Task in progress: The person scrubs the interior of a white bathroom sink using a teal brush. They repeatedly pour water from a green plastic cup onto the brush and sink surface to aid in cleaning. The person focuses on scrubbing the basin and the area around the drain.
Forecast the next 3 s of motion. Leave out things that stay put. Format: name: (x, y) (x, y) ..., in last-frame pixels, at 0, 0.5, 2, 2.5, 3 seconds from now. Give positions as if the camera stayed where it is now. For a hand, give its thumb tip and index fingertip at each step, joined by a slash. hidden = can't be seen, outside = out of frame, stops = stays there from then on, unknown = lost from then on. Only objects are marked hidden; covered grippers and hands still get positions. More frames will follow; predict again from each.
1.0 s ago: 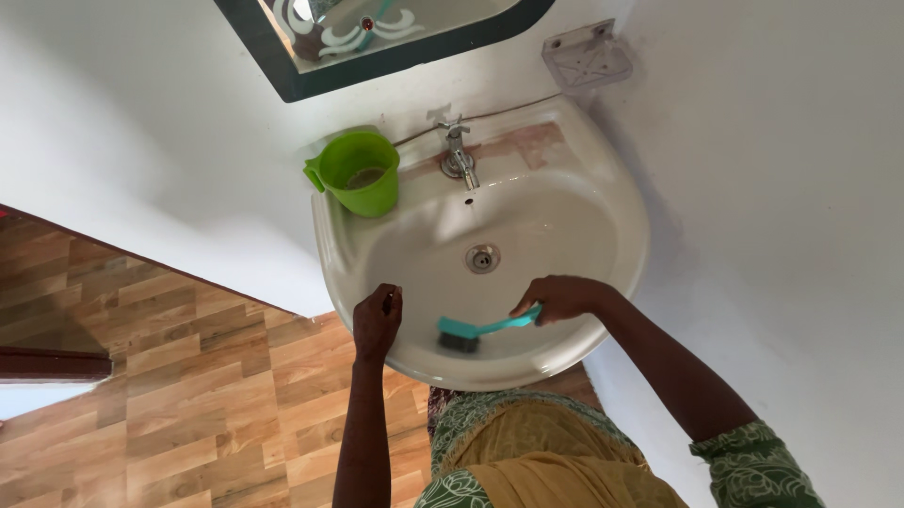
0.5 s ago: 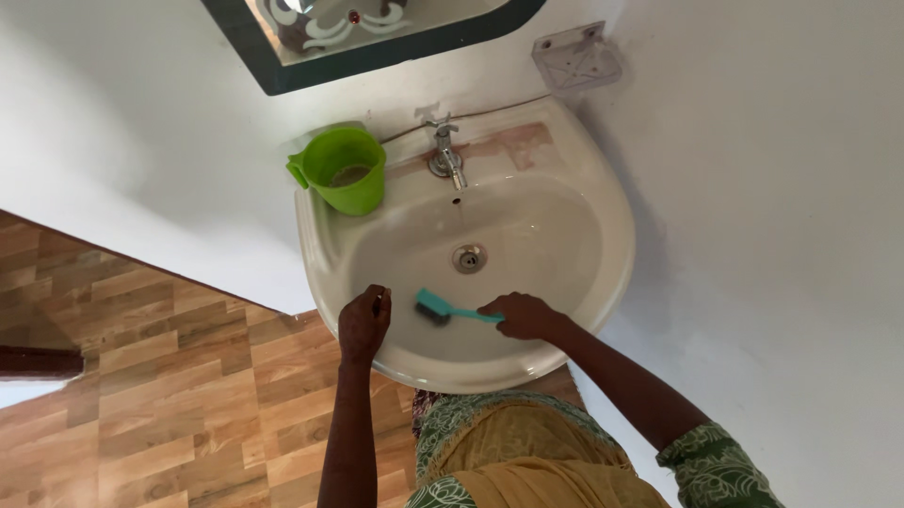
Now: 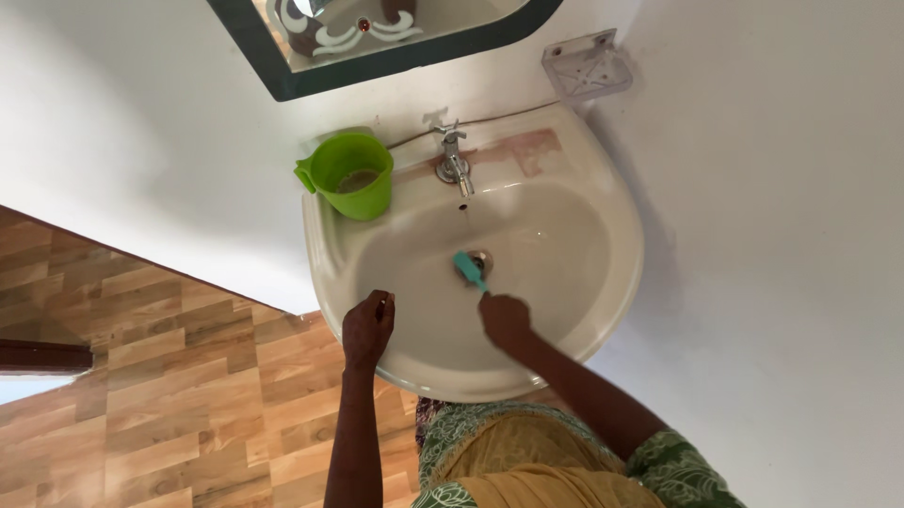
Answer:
teal scrub brush: (475, 275) (480, 265) (465, 301) (435, 307) (469, 278)
right hand: (491, 310)/(490, 303) (507, 302)/(509, 299) (490, 331)/(492, 322) (470, 335)/(469, 325) (490, 312)/(491, 302)

